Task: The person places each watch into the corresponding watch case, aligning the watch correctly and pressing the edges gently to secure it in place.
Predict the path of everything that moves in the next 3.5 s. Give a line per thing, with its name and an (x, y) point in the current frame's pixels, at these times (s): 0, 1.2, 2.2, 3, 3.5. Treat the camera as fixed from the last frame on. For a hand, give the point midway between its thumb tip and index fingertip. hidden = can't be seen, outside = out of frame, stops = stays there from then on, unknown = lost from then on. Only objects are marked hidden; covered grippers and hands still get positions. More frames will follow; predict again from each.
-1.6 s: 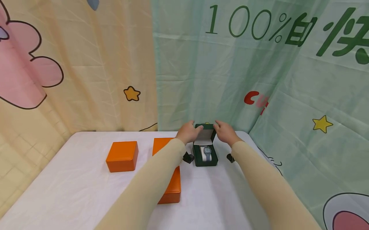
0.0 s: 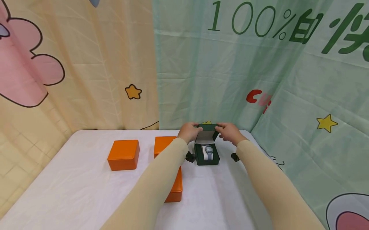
left hand: (200, 127) (201, 134) (202, 141) (201, 151) (201, 152)
right hand: (215, 126) (216, 134) (216, 140) (217, 150) (217, 153)

